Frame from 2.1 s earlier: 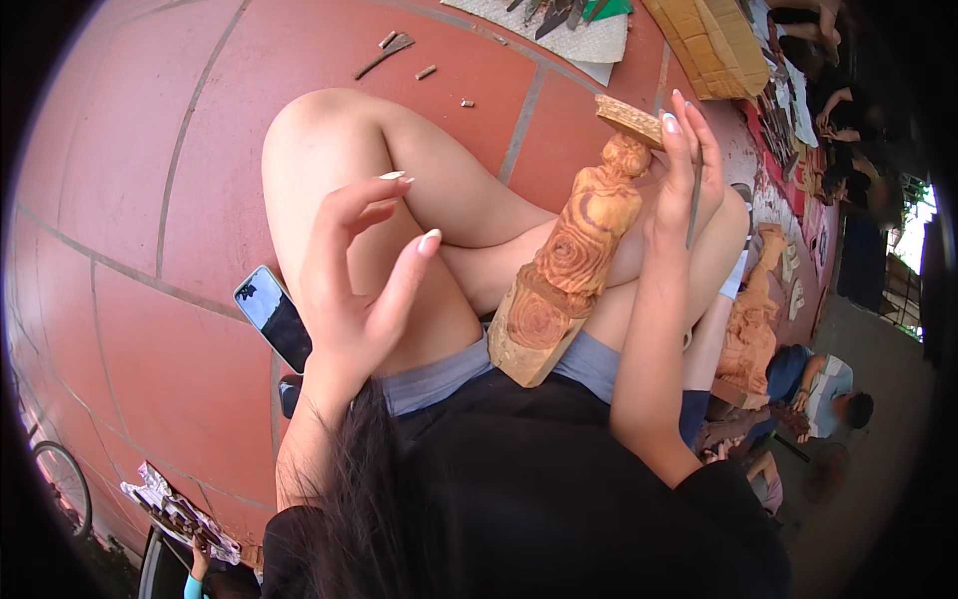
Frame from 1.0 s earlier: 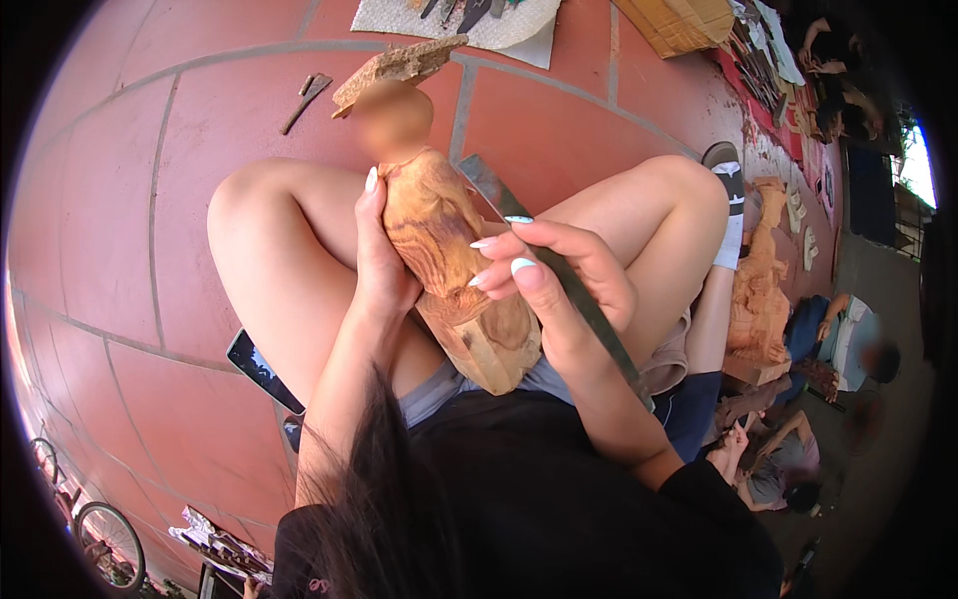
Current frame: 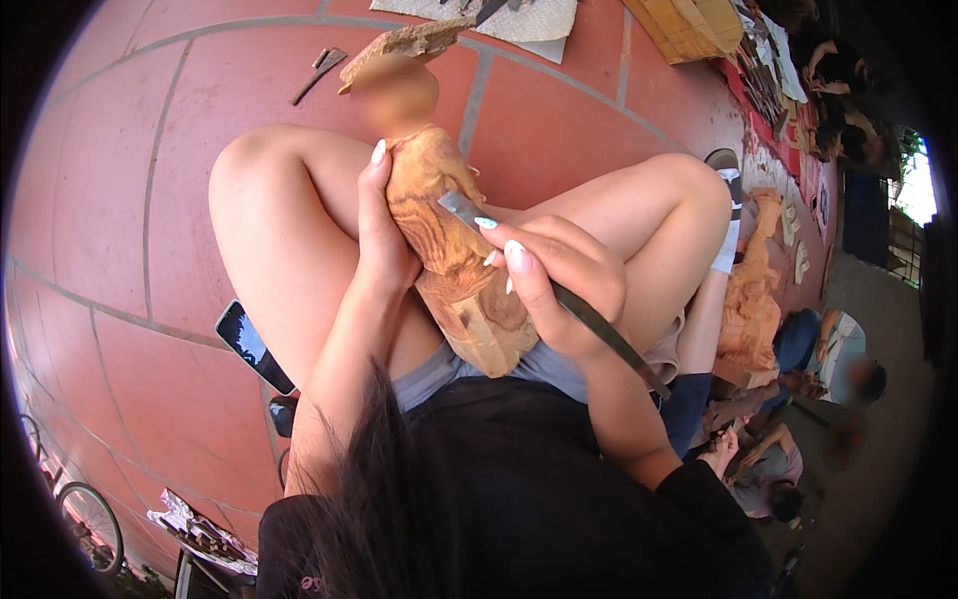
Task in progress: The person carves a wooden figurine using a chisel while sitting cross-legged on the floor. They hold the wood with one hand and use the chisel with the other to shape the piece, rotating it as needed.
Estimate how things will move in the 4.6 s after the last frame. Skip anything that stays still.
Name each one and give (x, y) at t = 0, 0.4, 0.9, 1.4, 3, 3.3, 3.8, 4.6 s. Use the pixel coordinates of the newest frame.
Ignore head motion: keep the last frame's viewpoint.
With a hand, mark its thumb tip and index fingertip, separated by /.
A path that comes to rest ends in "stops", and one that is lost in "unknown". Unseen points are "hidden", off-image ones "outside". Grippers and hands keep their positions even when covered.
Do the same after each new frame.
long flat metal chisel: (558, 292) (572, 287) (580, 298) (574, 307) (572, 293) (561, 308) (554, 322) (547, 318)
left hand: (369, 145)/(445, 146) (368, 144)/(441, 145) (376, 124)/(437, 133) (393, 125)/(437, 121) (399, 114)/(438, 121) stops
right hand: (514, 249)/(496, 233) (521, 246)/(503, 242) (521, 253)/(514, 254) (515, 256)/(510, 257) (514, 261)/(516, 231) (508, 262)/(506, 234) (508, 277)/(500, 250) (508, 273)/(497, 246)

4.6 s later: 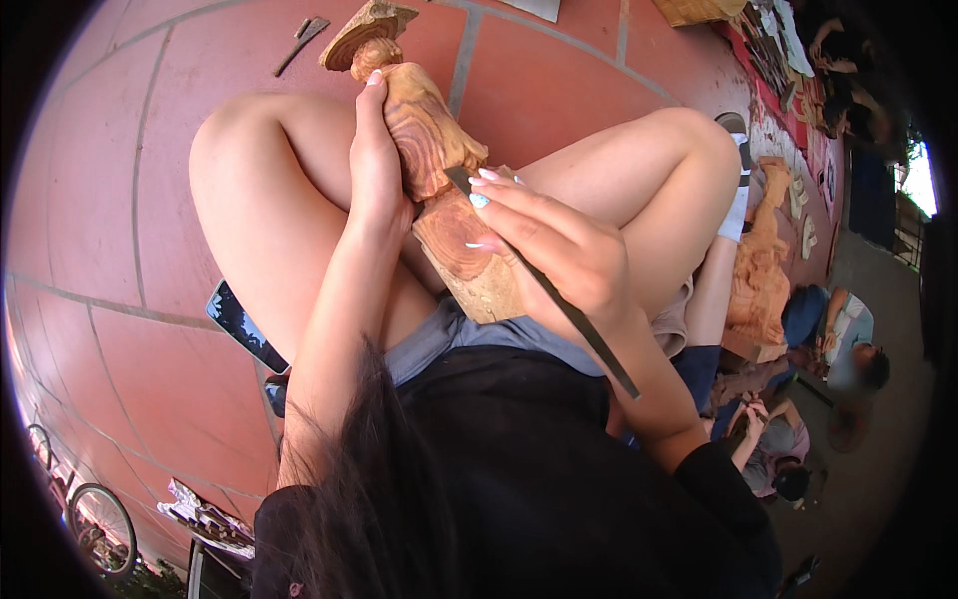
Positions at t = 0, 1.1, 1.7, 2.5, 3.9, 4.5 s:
carved wooden figurine: (430, 160) (430, 161) (429, 167) (437, 171) (480, 173) (474, 181)
long flat metal chisel: (545, 280) (552, 280) (644, 185) (619, 201) (609, 199) (648, 191)
left hand: (376, 74)/(423, 78) (375, 82)/(425, 80) (390, 97)/(437, 102) (388, 103)/(453, 99) (448, 102)/(453, 108) (421, 103)/(469, 105)
right hand: (501, 230)/(487, 200) (500, 243)/(494, 210) (606, 154)/(570, 147) (568, 192)/(557, 179) (568, 162)/(556, 140) (545, 146)/(567, 145)

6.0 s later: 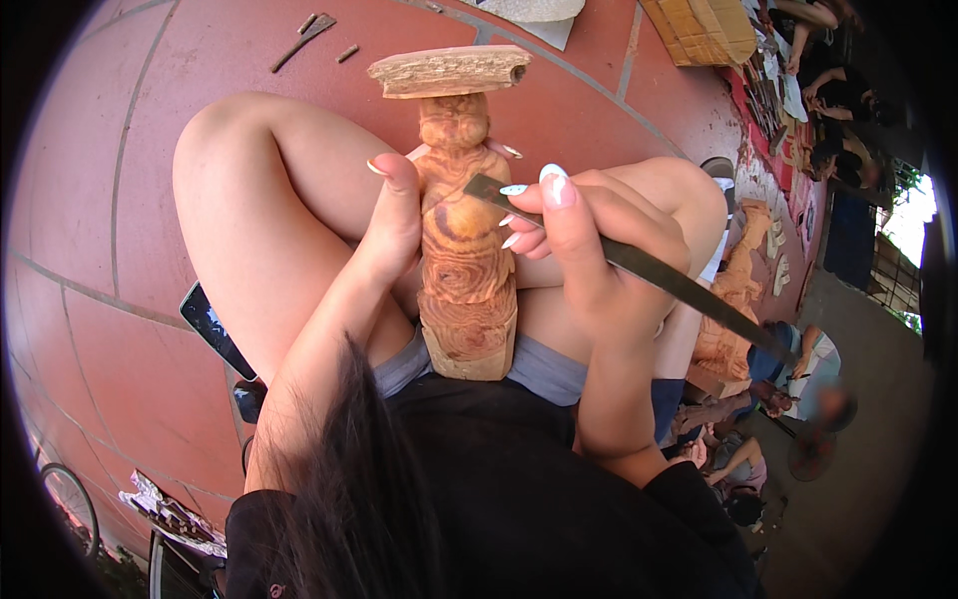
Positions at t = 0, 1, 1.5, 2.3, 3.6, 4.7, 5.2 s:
carved wooden figurine: (463, 219) (466, 219) (465, 218) (415, 184) (417, 189) (454, 212) (449, 209)
long flat metal chisel: (635, 261) (623, 286) (638, 261) (743, 239) (653, 310) (656, 307) (604, 355)
left hand: (363, 156)/(499, 148) (382, 159)/(499, 145) (389, 145)/(494, 143) (249, 144)/(473, 137) (282, 186)/(453, 98) (469, 345)/(508, 189) (481, 313)/(508, 173)
right hand: (535, 184)/(530, 202) (534, 199)/(531, 204) (553, 185)/(546, 195) (784, 257)/(764, 169) (599, 277)/(611, 252) (590, 282)/(606, 274) (503, 328)/(527, 268)

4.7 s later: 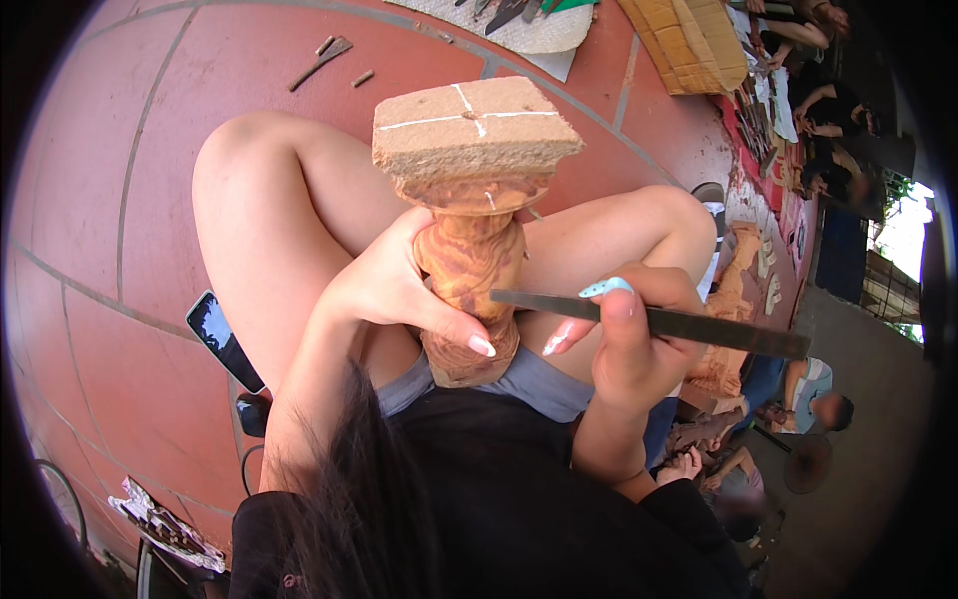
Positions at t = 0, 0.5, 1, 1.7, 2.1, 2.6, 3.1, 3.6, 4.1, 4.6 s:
carved wooden figurine: (470, 237) (466, 234) (473, 233) (459, 223) (439, 165) (455, 198) (488, 256) (425, 196) (428, 217) (540, 257)
long flat metal chisel: (651, 319) (608, 360) (593, 358) (675, 336) (693, 324) (713, 304) (683, 284) (622, 327) (600, 310) (697, 281)
left hand: (482, 358)/(518, 217) (495, 329)/(518, 202) (503, 306)/(514, 196) (478, 271)/(504, 180) (392, 151)/(465, 106) (348, 176)/(404, 69) (511, 246)/(415, 96) (419, 202)/(358, 70) (428, 224)/(372, 93) (560, 309)/(565, 152)
right hand: (595, 298)/(608, 292) (522, 338)/(541, 287) (524, 287)/(534, 272) (590, 294)/(577, 285) (682, 286)/(609, 281) (697, 290)/(685, 244) (678, 252)/(648, 232) (570, 321)/(592, 301) (538, 306)/(550, 297) (693, 254)/(657, 277)

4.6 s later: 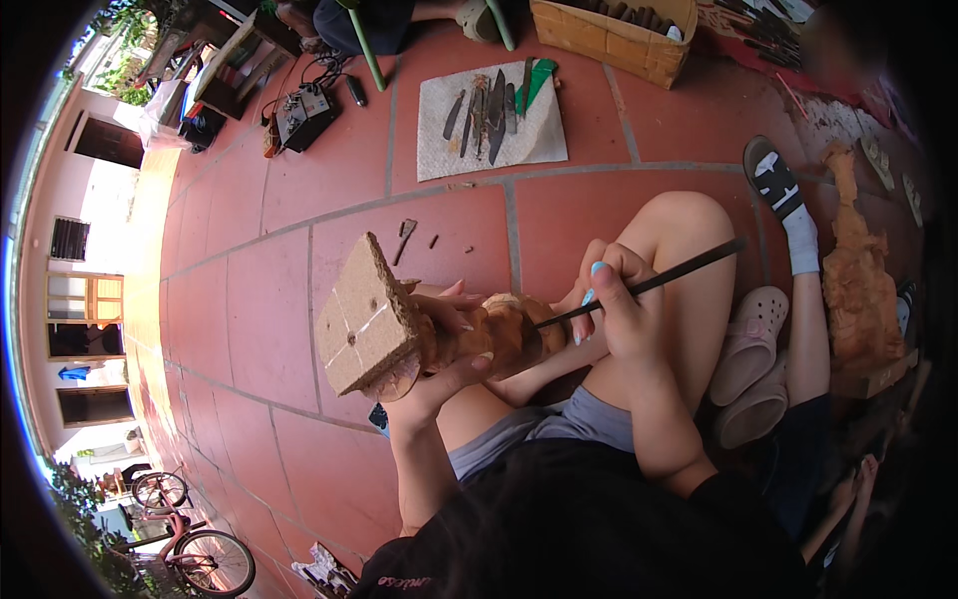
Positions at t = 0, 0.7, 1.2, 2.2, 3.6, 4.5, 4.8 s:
carved wooden figurine: (437, 332) (462, 346) (422, 390) (424, 433) (431, 430) (424, 442) (428, 442)
long flat metal chisel: (641, 286) (669, 234) (552, 343) (549, 348) (538, 388) (542, 356) (548, 347)
left hand: (483, 355)/(425, 283) (517, 363)/(480, 317) (454, 415)/(401, 359) (446, 476)/(400, 436) (448, 473)/(402, 442) (450, 476)/(407, 445) (455, 479)/(408, 445)
right hand: (597, 271)/(605, 301) (670, 269)/(594, 245) (552, 318)/(519, 342) (500, 366)/(499, 374) (487, 413)/(481, 413) (485, 392)/(485, 400) (493, 383)/(489, 387)

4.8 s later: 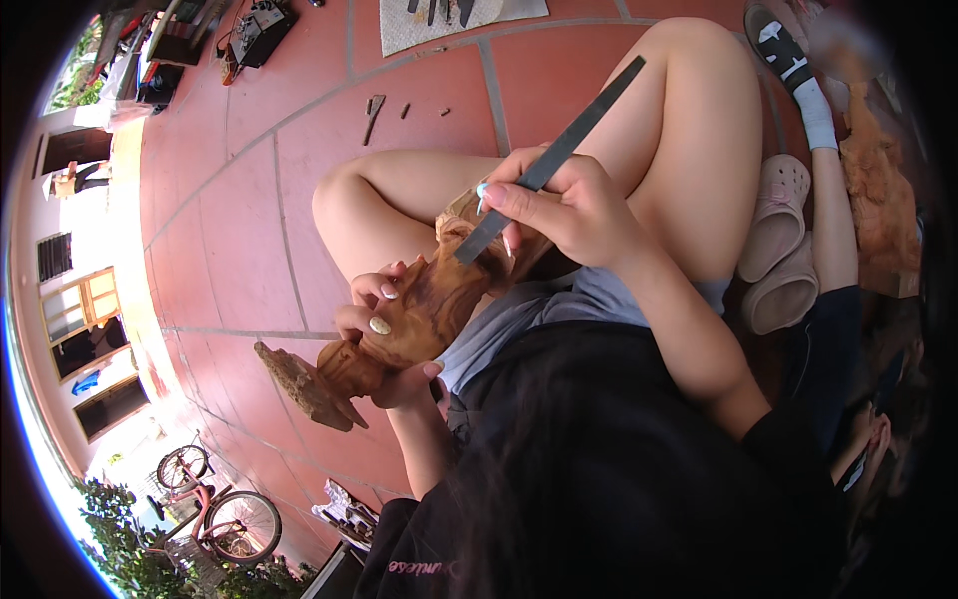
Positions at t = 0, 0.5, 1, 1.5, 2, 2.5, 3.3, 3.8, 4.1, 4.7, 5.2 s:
carved wooden figurine: (404, 317) (395, 310) (386, 299) (379, 290) (387, 272) (386, 257) (397, 246) stops
long flat metal chisel: (549, 160) (530, 183) (550, 187) (528, 173) (529, 194) (548, 146) outside outside outside outside hidden
left hand: (444, 367)/(379, 326) (439, 364)/(375, 319) (419, 338)/(357, 288) (413, 322)/(352, 273) (407, 307)/(348, 255) (393, 285)/(342, 241) (362, 287)/(334, 252) (363, 291)/(335, 257) stops
right hand: (478, 213)/(475, 226) (470, 228)/(473, 241) (488, 204)/(476, 210) (476, 197)/(466, 207) (476, 209)/(463, 221) (495, 165)/(479, 182) outside outside outside outside outside

